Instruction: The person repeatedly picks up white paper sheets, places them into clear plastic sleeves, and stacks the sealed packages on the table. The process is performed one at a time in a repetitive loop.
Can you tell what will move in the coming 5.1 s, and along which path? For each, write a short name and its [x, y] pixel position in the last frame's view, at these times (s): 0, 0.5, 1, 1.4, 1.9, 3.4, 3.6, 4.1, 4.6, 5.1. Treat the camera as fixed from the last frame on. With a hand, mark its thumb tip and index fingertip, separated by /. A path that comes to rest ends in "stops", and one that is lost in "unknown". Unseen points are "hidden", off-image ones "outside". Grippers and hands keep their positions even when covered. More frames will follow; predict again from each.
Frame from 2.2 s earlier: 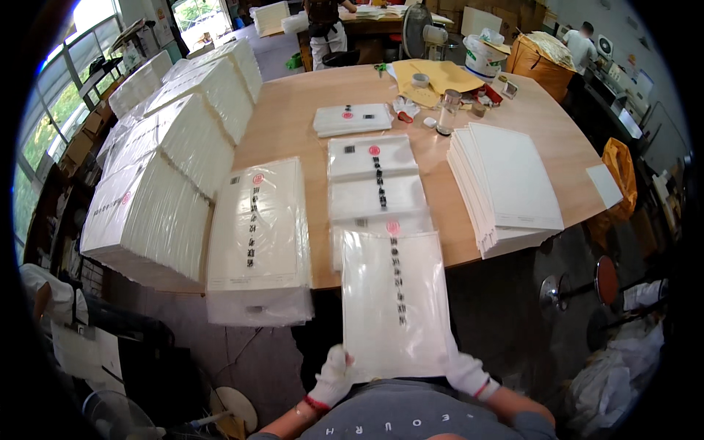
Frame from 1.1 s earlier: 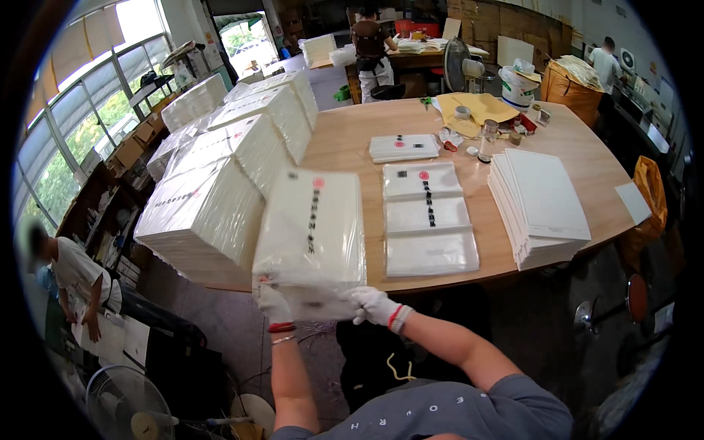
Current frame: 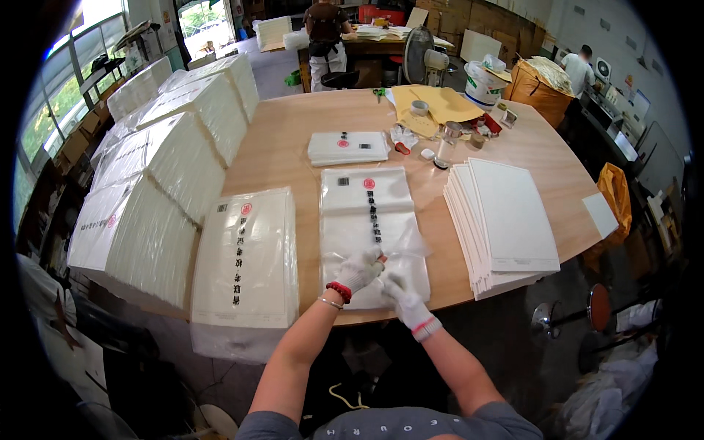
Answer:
clear printed plastic sleeve: [372, 233] [366, 241] [373, 255] [373, 255] [373, 255] [380, 278] [381, 296] [388, 358] [375, 359] [240, 270]
white paper sheets: [513, 216] [513, 216] [513, 216] [520, 219] [471, 303] [386, 334] [385, 341] [388, 354] [376, 353] [240, 264]
left hand: [379, 261]/[378, 258] [386, 250]/[387, 247] [379, 290]/[378, 257] [454, 342]/[457, 331] [429, 345]/[431, 317] [335, 311]/[333, 302] [329, 349]/[334, 354] [342, 420]/[345, 410] [345, 417]/[345, 421] [196, 329]/[196, 320]
right hand: [390, 283]/[386, 277] [377, 283]/[382, 274] [478, 269]/[487, 246] [506, 244]/[516, 227] [509, 317]/[494, 318] [432, 328]/[445, 294] [430, 362]/[445, 330] [437, 411]/[434, 404] [419, 377]/[405, 364] [285, 334]/[281, 336]

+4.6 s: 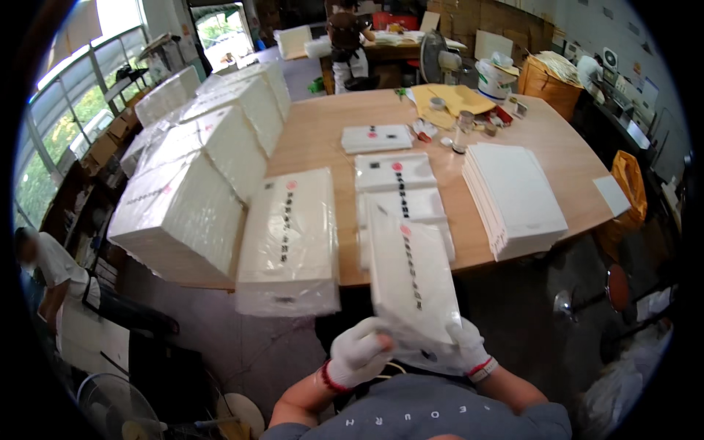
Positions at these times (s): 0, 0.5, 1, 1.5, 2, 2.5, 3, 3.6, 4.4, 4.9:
clear printed plastic sleeve: [412, 279] [290, 231] stops
white paper sheets: [412, 279] [290, 225] stops
white paper sheets: [524, 187] [524, 187] [524, 187] [524, 187] [524, 187] [524, 187] [521, 199] [493, 261] [479, 308] [454, 262]
left hand: [385, 341]/[385, 344] [238, 294]/[239, 287] [406, 266]/[405, 261] [412, 231]/[410, 232] [414, 200]/[417, 198] [414, 230]/[409, 208] [477, 266]/[480, 263] [472, 322]/[478, 287] [426, 211]/[426, 206] [404, 217]/[406, 213]
right hand: [449, 321]/[436, 313] [327, 289]/[322, 294] [424, 306]/[418, 307] [420, 241]/[416, 242] [413, 237]/[417, 226] [489, 246]/[495, 228] [509, 235]/[515, 235] [489, 290]/[485, 279] [500, 328]/[502, 320] [476, 284]/[477, 277]

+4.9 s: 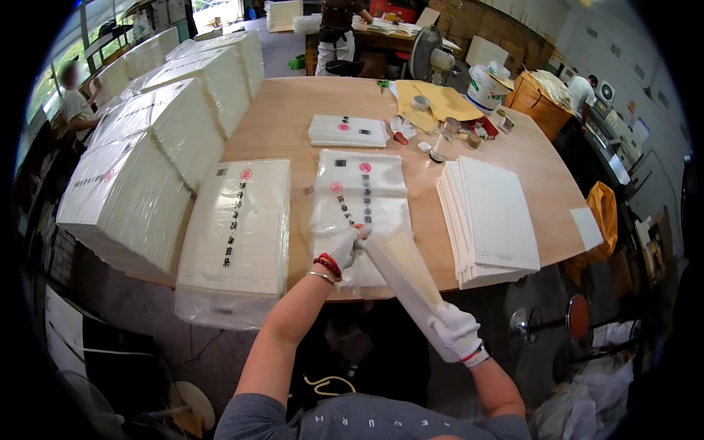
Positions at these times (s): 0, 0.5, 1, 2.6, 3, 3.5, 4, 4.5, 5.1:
clear printed plastic sleeve: [354, 228] [352, 228] [364, 240] [361, 319] [228, 239] [235, 233] stops
white paper sheets: [414, 288] [426, 288] [376, 291] [362, 317] [229, 231] [235, 227] stops
clear printed plastic sleeve: [364, 206] [364, 206] [364, 206] [364, 206] [364, 206] [364, 206] [366, 215] [365, 215] [352, 245]
left hand: [364, 230]/[367, 225] [372, 229]/[374, 222] [388, 278]/[395, 262] [329, 383]/[332, 386] [172, 288]/[173, 285] [340, 318]/[342, 315] [373, 242]/[370, 242] [373, 215]/[376, 213] [366, 266]/[365, 234]
right hand: [436, 318]/[437, 311] [450, 328]/[452, 315] [409, 276]/[429, 255] [399, 361]/[385, 353] [264, 311]/[262, 312] [366, 338]/[360, 335] [384, 288]/[378, 286] [388, 259]/[397, 248] [454, 265]/[463, 245]

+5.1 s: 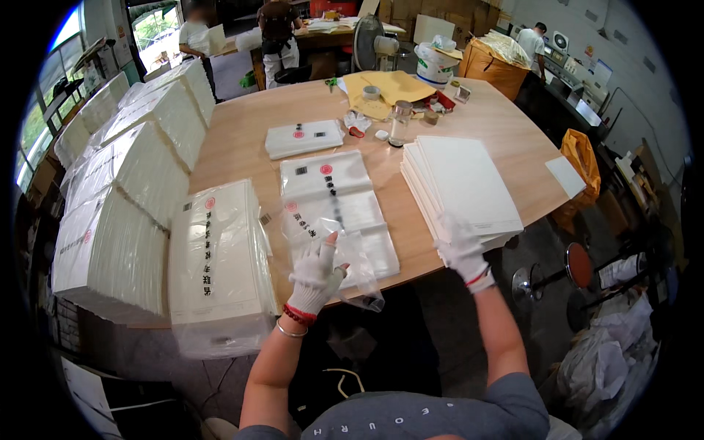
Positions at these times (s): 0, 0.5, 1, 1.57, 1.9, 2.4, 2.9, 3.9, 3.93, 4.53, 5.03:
clear printed plastic sleeve: [324, 249] [327, 252] [327, 252] [326, 246] [343, 240] [345, 250] [361, 317] [208, 259] [202, 271] [217, 257] [217, 257]
white paper sheets: [469, 187] [457, 205] [435, 262] [410, 288] [389, 305] [362, 314] [362, 323] [207, 250] [200, 262] [216, 252] [216, 252]
left hand: [343, 266]/[334, 235] [421, 289]/[429, 283] [419, 335]/[409, 295] [344, 235]/[350, 227] [400, 296]/[401, 277] [311, 292]/[308, 276] [330, 387]/[331, 383] [175, 328]/[182, 327] [172, 325]/[178, 324] [345, 297]/[342, 289] [362, 283]/[355, 278]
right hand: [433, 245]/[437, 224] [455, 248]/[462, 246] [448, 300]/[438, 288] [441, 324]/[441, 313] [398, 304]/[406, 283] [403, 280]/[409, 255] [422, 374]/[425, 348] [280, 319]/[269, 313] [271, 324]/[262, 321] [369, 328]/[363, 326] [395, 319]/[389, 316]

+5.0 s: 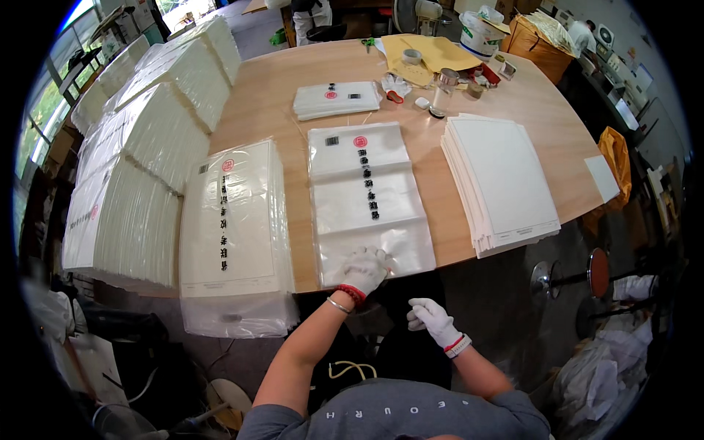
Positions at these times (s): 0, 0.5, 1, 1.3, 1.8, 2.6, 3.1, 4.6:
clear printed plastic sleeve: [368, 201] [371, 196] [368, 201] [358, 210] [371, 226] [371, 226] [362, 212] [389, 319]
white paper sheets: [505, 177] [505, 177] [505, 177] [505, 177] [513, 176] [484, 249] [432, 276] [389, 315]
left hand: [387, 264]/[380, 258] [382, 234]/[380, 238] [391, 198]/[391, 185] [387, 232]/[378, 203] [439, 295]/[443, 282] [442, 333]/[448, 294] [405, 219]/[410, 205] [347, 397]/[350, 387]
right hand: [417, 307]/[411, 302] [392, 254]/[389, 248] [383, 238]/[384, 230] [396, 282]/[394, 272] [512, 223]/[518, 218] [467, 296]/[464, 279] [460, 318]/[464, 302] [431, 391]/[424, 375]

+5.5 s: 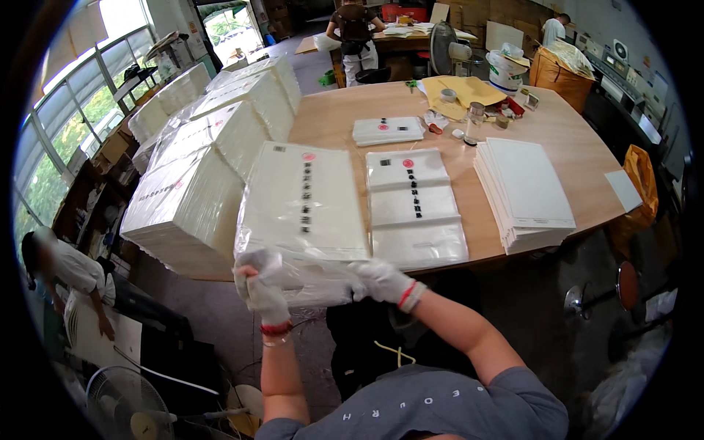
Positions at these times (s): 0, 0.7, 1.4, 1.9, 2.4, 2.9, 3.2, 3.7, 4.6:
white paper sheets: [529, 184] [529, 184] [529, 184] [529, 184] [529, 184] [500, 244] [498, 251] [521, 232] [463, 266]
left hand: [255, 273]/[259, 275] [417, 264]/[416, 260] [406, 202]/[410, 207] [437, 206]/[431, 191] [428, 230]/[426, 211] [477, 275]/[478, 264] [471, 309]/[466, 272] [443, 247]/[443, 238] [458, 239]/[464, 226]
right hand: [358, 274]/[347, 272] [431, 309]/[425, 309] [438, 242]/[441, 238] [420, 250]/[420, 240] [517, 221]/[526, 199] [499, 284]/[501, 277] [505, 276]/[500, 267] [511, 279]/[513, 268] [471, 280]/[469, 267]

